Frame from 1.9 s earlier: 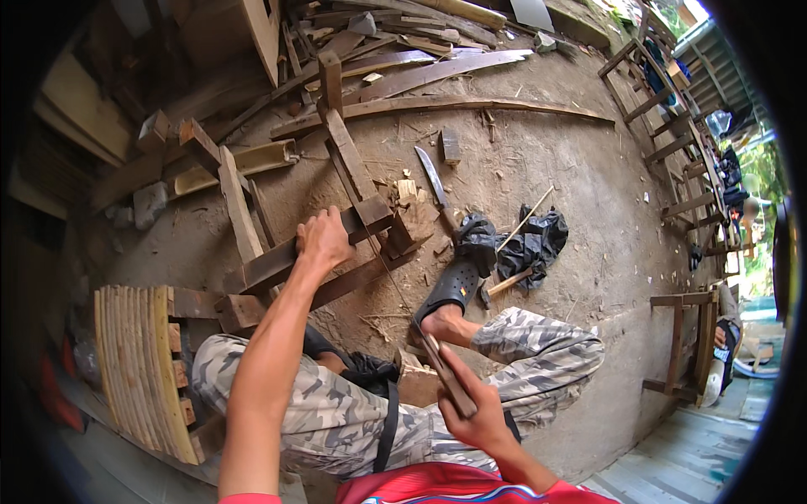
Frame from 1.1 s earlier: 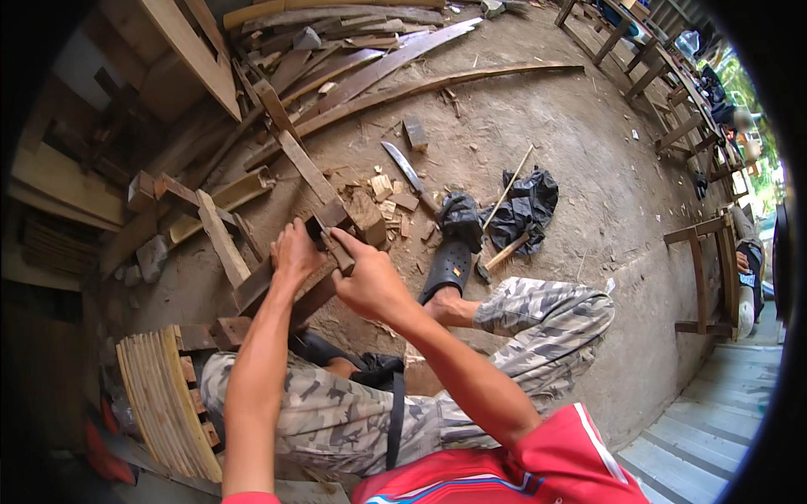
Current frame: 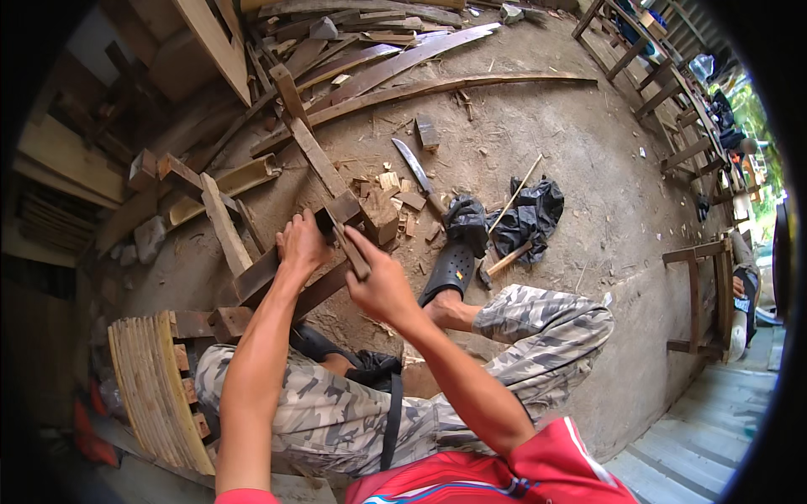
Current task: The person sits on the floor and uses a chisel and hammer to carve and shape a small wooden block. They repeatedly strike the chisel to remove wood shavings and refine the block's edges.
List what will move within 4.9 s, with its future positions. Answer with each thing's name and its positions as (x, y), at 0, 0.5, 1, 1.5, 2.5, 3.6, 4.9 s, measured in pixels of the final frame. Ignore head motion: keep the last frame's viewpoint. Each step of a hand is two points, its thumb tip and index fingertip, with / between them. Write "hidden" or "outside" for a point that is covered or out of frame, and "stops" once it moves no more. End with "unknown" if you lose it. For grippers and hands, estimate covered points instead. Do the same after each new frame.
hand saw with wooden handle: (338, 229) (342, 225) (336, 223) (344, 232) (356, 243) (340, 228) (350, 237)
right hand: (359, 279)/(358, 233) (372, 280)/(367, 236) (377, 285)/(369, 239) (391, 293)/(381, 249) (404, 309)/(395, 264) (377, 283)/(370, 234) (384, 305)/(379, 260)

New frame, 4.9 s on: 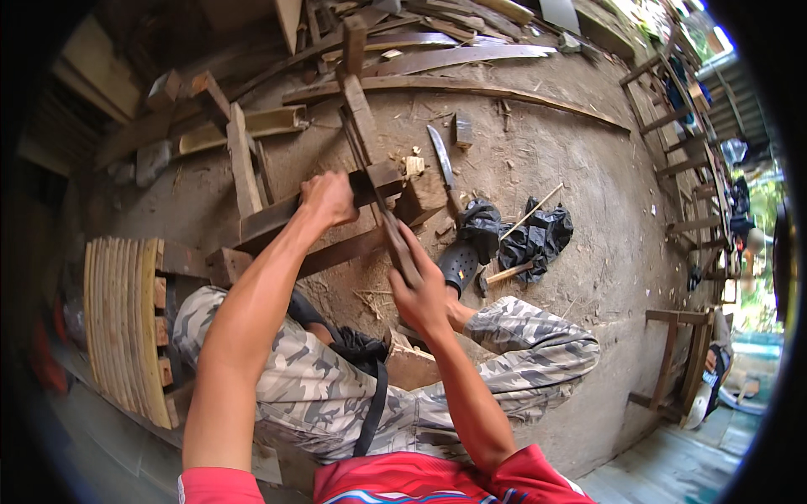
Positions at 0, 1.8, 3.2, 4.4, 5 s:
hand saw with wooden handle: (381, 207) (418, 312) (369, 183) (460, 317) (433, 288)
short dark wooden beam: (318, 205) (320, 210) (318, 202) (301, 199) (303, 197)
left hand: (344, 208)/(337, 178) (349, 213)/(338, 184) (350, 211)/(336, 176) (366, 195)/(333, 171) (358, 157)/(324, 177)
right hand: (397, 286)/(405, 238) (440, 383)/(445, 325) (379, 233)/(387, 187) (480, 421)/(502, 373) (458, 394)/(477, 341)

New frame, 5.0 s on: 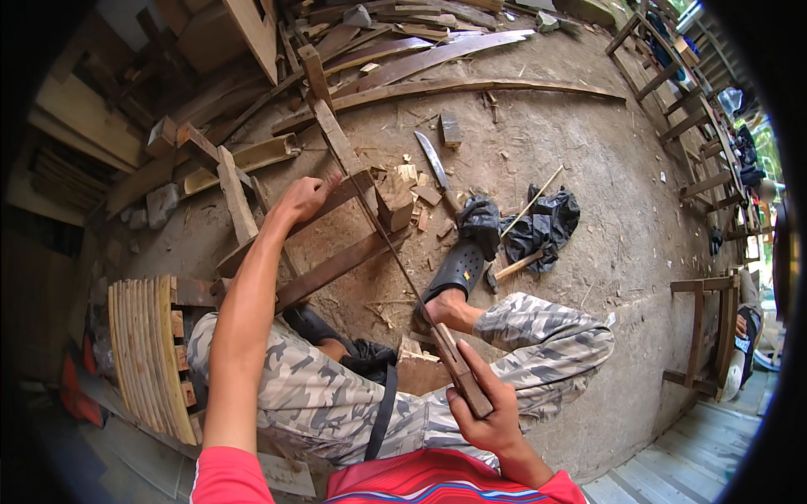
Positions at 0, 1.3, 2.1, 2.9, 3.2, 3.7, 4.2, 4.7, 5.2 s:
hand saw with wooden handle: (414, 292) (376, 247) (382, 262) (354, 217) (402, 302) (410, 314) (414, 324) (403, 305) (393, 280)
short dark wooden beam: (298, 222) (308, 227) (310, 229) (313, 227) (310, 231) (309, 226) (313, 230) (315, 226) (317, 225)
left hand: (340, 176)/(315, 199) (335, 221)/(326, 204) (343, 225)/(328, 202) (341, 227)/(329, 198) (341, 229)/(328, 201) (337, 226)/(322, 200) (339, 228)/(326, 204) (340, 225)/(330, 201) (341, 223)/(332, 197)
right hand: (450, 395)/(462, 340) (412, 323)/(411, 275) (415, 325)/(409, 267) (369, 266)/(372, 221) (430, 370)/(428, 311) (435, 394)/(438, 339) (440, 399)/(440, 342) (437, 391)/(439, 337) (424, 350)/(422, 302)

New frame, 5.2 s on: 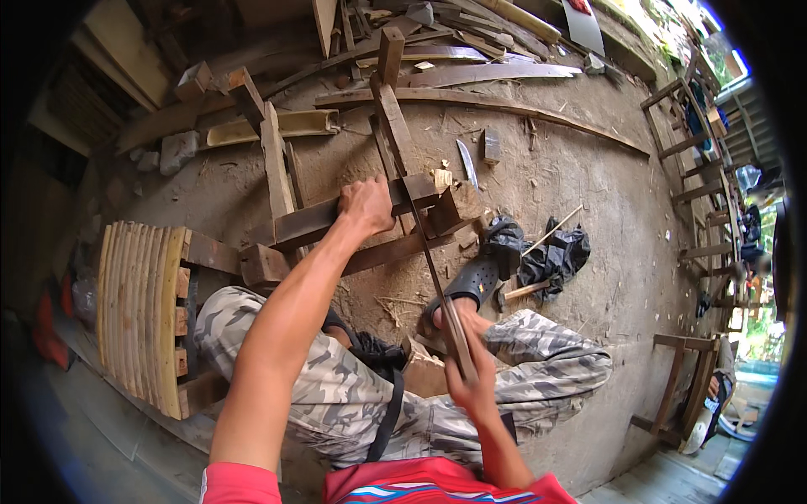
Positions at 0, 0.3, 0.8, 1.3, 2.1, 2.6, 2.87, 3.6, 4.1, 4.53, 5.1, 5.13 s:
hand saw with wooden handle: (436, 282) (414, 210) (422, 242) (440, 296) (412, 204) (435, 207) (496, 348) (543, 408) (621, 345) (561, 269) (505, 267) (503, 267)
short dark wooden beam: (353, 209) (354, 209) (353, 209) (358, 208) (355, 207) (347, 208) (348, 209) (339, 191) (354, 132) (340, 154) (344, 210) (345, 219)
left hand: (379, 213)/(374, 184) (383, 214)/(373, 186) (376, 208)/(373, 180) (379, 215)/(376, 187) (383, 215)/(377, 182) (379, 210)/(374, 178) (376, 212)/(371, 183) (373, 198)/(358, 169) (419, 90)/(372, 81) (356, 47)/(343, 98) (353, 127)/(341, 144) (355, 139)/(333, 147)
right hand: (451, 356)/(463, 309) (435, 270)/(442, 232) (450, 311)/(456, 267) (466, 363)/(474, 321) (423, 255)/(432, 217) (417, 244)/(428, 209) (448, 384)/(467, 338) (471, 440)/(495, 398) (539, 405)/(563, 359) (526, 323)/(544, 283) (493, 292)/(506, 264) (492, 291)/(506, 265)

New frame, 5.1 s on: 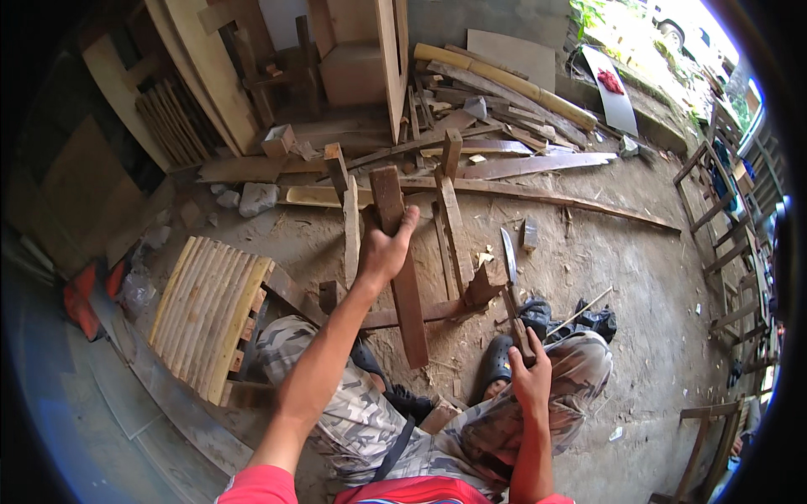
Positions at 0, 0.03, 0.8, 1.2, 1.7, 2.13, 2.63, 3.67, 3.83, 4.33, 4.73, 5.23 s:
hand saw with wooden handle: (514, 318) (514, 318) (486, 318) (474, 323) (469, 335) stops
short dark wooden beam: (402, 268) (402, 275) (408, 351) (425, 344) (438, 339) (433, 351) (436, 350) (435, 344) (437, 342) (430, 334) stops
machete: (509, 260) (509, 260) (509, 260) (509, 260) (511, 263) (510, 273) (516, 272) (454, 308) (449, 315) (436, 309) stops
left hand: (415, 209)/(405, 221) (416, 217)/(399, 222) (401, 344)/(383, 321) (427, 351)/(402, 319) (445, 356)/(426, 326) (444, 363)/(426, 332) (447, 361)/(429, 330) (443, 358)/(429, 327) (442, 358)/(427, 325) (437, 350)/(422, 315) stops
right hand: (512, 349)/(526, 329) (512, 349)/(526, 330) (474, 344)/(490, 313) (458, 373)/(467, 355) (507, 307)/(517, 296) (509, 312)/(514, 307) (511, 303)/(516, 312) (459, 380)/(462, 360) (454, 383)/(458, 358) (439, 371)/(447, 345) stops

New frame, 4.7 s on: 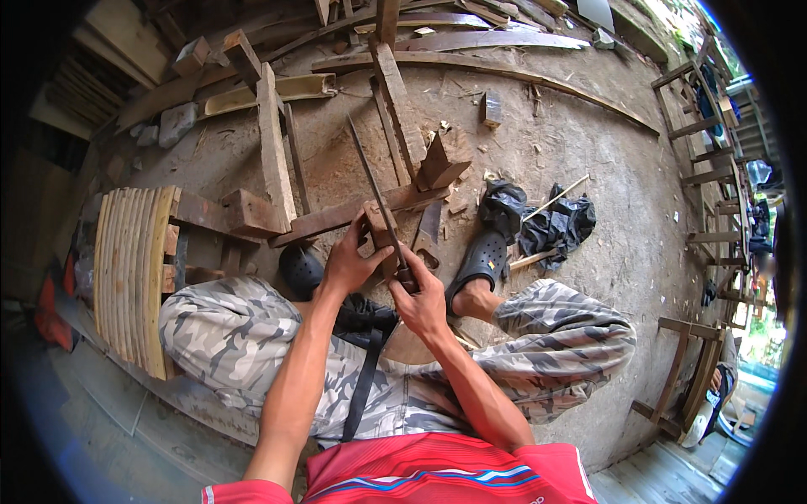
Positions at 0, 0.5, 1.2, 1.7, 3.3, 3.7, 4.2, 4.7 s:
short dark wooden beam: (381, 231) (380, 231) (381, 228) (385, 235) (385, 255) (394, 251) stops
machete: (380, 202) (375, 205) (376, 203) (382, 209) (376, 237) (384, 226) (383, 218) (378, 218)
left hand: (390, 250)/(365, 208) (391, 248)/(364, 205) (392, 250)/(364, 205) (395, 255)/(372, 215) (400, 268)/(383, 238) (401, 260)/(383, 235) stops
right hand: (393, 279)/(401, 244) (392, 282)/(399, 247) (393, 282)/(402, 249) (400, 284)/(404, 256) (402, 309)/(403, 287) (410, 309)/(410, 289) (411, 312)/(413, 293) (413, 317)/(415, 295)

